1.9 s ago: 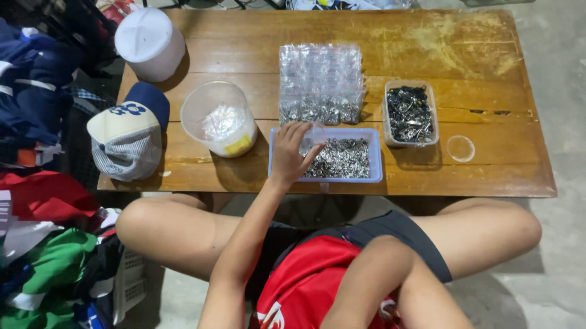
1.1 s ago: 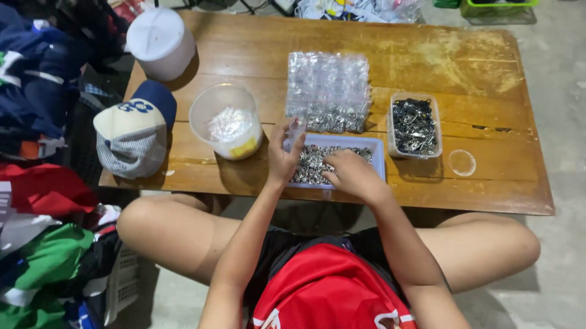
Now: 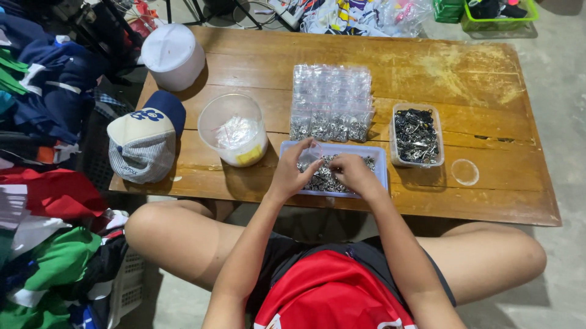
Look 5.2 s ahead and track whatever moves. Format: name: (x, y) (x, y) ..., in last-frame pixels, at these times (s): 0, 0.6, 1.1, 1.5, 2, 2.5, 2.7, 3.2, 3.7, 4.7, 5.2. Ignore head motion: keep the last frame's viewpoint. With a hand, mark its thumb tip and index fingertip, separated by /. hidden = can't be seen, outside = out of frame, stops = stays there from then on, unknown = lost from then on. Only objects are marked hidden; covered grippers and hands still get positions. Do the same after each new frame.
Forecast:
small clear zip bag: (309, 158) (321, 165) (321, 164) (321, 165) (285, 146) (274, 149) (274, 149) (278, 148) (279, 148) (296, 149) (327, 168)
left hand: (323, 163)/(315, 138) (329, 173)/(327, 148) (328, 173)/(326, 148) (329, 172)/(325, 147) (282, 141)/(294, 126) (257, 141)/(276, 123) (260, 142)/(279, 124) (266, 143)/(282, 125) (268, 144)/(283, 125) (308, 152)/(303, 133) (331, 174)/(332, 153)
right hand: (334, 174)/(328, 170) (335, 159)/(330, 151) (333, 157)/(326, 150) (333, 157)/(323, 151) (323, 170)/(316, 172) (314, 171)/(310, 158) (310, 174)/(306, 166) (307, 178)/(305, 180) (312, 174)/(313, 179) (349, 139)/(350, 151) (378, 129)/(366, 143)

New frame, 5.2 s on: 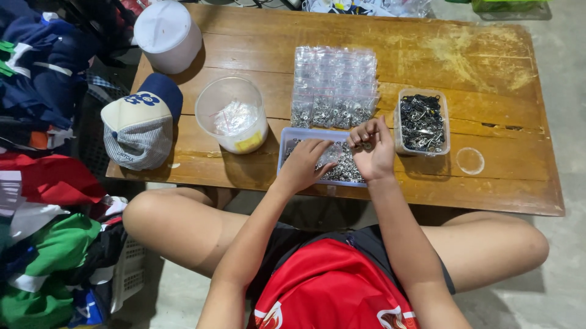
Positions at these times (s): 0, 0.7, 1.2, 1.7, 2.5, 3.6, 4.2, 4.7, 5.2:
small clear zip bag: (330, 156) (332, 156) (332, 157) (326, 155) (325, 146) (302, 136) (326, 156) (334, 159) (333, 159)
left hand: (333, 163)/(335, 141) (335, 163)/(336, 140) (335, 164)/(335, 141) (334, 161)/(328, 143) (327, 152)/(321, 141) (292, 133)/(308, 119) (339, 167)/(330, 141) (341, 169)/(335, 148) (340, 170)/(333, 149)
right hand: (384, 116)/(371, 131) (368, 122)/(352, 136) (367, 123)/(343, 132) (366, 127)/(337, 123) (327, 162)/(324, 138) (334, 153)/(327, 146) (350, 137)/(344, 135) (368, 126)/(357, 133) (361, 131)/(347, 135)

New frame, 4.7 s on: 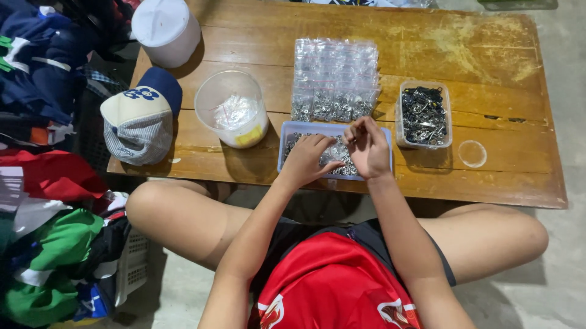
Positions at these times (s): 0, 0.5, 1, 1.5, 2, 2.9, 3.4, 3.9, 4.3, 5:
small clear zip bag: (335, 153) (334, 153) (331, 152) (316, 133) (334, 132) (328, 125) (320, 134) (302, 126) (292, 124) (298, 125)
left hand: (342, 163)/(336, 142) (341, 164)/(334, 142) (340, 161)/(336, 140) (333, 135)/(317, 130) (339, 141)/(333, 128) (331, 133)/(323, 137) (311, 131)/(332, 119) (305, 121)/(303, 114) (294, 119)/(299, 111) (302, 122)/(304, 111)
right hand: (369, 119)/(358, 126) (362, 124)/(347, 128) (371, 128)/(342, 107) (316, 166)/(318, 131) (329, 141)/(334, 123) (328, 143)/(331, 139) (329, 149)/(327, 148) (325, 144)/(322, 127) (318, 158)/(315, 145) (329, 144)/(325, 138)

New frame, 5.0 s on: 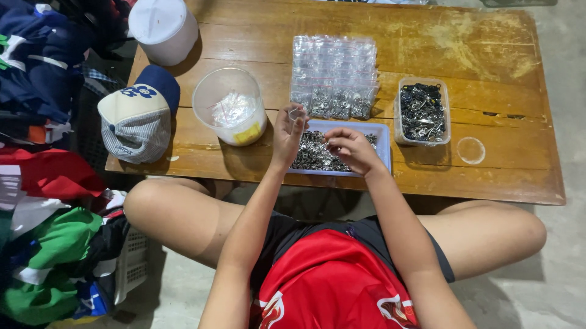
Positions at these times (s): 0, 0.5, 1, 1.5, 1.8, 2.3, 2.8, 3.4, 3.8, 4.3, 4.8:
small clear zip bag: (297, 122) (321, 135) (335, 145) (334, 144) (334, 145) (331, 148) (324, 130) (285, 119) (283, 115) (289, 117) (297, 117)
left hand: (300, 118)/(302, 107) (337, 145)/(327, 123) (342, 158)/(336, 136) (342, 158)/(337, 135) (342, 159)/(336, 135) (340, 164)/(339, 135) (332, 138)/(329, 122) (255, 103)/(289, 92) (259, 102)/(285, 90) (275, 99)/(291, 90) (295, 104)/(301, 93)
right hand: (328, 141)/(324, 135) (352, 122)/(344, 125) (379, 108)/(365, 112) (374, 112)/(358, 113) (373, 115)/(354, 115) (376, 114)/(348, 114) (355, 115)/(348, 114) (317, 154)/(315, 148) (317, 147)/(314, 143) (328, 140)/(317, 137) (325, 146)/(322, 142)

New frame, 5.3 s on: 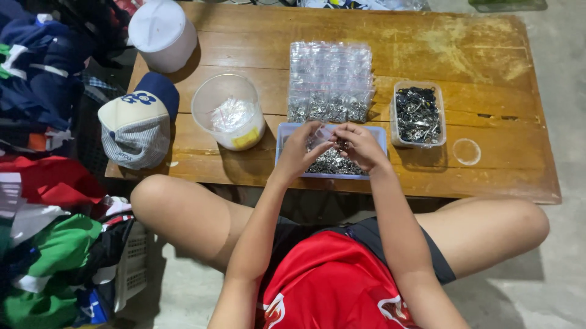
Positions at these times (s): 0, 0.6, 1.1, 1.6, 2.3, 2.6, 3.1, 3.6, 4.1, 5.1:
small clear zip bag: (323, 135) (326, 140) (335, 146) (333, 147) (333, 147) (332, 144) (312, 132) (295, 130) (337, 146) (316, 139)
left hand: (332, 147)/(324, 125) (334, 146)/(327, 127) (339, 156)/(336, 136) (343, 156)/(339, 135) (343, 156)/(342, 133) (341, 151)/(338, 129) (313, 126)/(318, 111) (270, 114)/(301, 99) (348, 160)/(350, 137) (304, 127)/(332, 118)
right hand: (336, 132)/(333, 131) (351, 115)/(344, 120) (368, 109)/(357, 111) (366, 109)/(348, 111) (382, 108)/(348, 101) (369, 108)/(350, 115) (343, 137)/(338, 129) (332, 152)/(329, 148) (353, 130)/(353, 121) (321, 158)/(321, 143)

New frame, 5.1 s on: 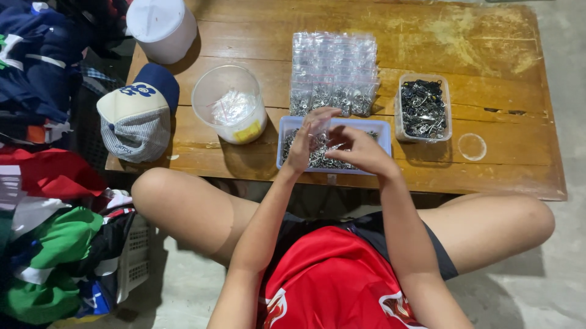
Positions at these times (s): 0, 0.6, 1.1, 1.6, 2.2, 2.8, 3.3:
small clear zip bag: (320, 133) (331, 125) (332, 126) (336, 140) (340, 149) stops
left hand: (308, 122)/(337, 113) (333, 135)/(330, 122) (338, 141)/(334, 129) (338, 152)/(334, 145) (333, 145)/(329, 127) (334, 141)/(337, 138) (333, 135)/(337, 143)
right hand: (325, 154)/(324, 137) (334, 147)/(332, 142) (337, 147)/(340, 141) (339, 151)/(341, 143) (343, 145)/(346, 149) (340, 148)/(342, 154) (339, 146)/(345, 154)

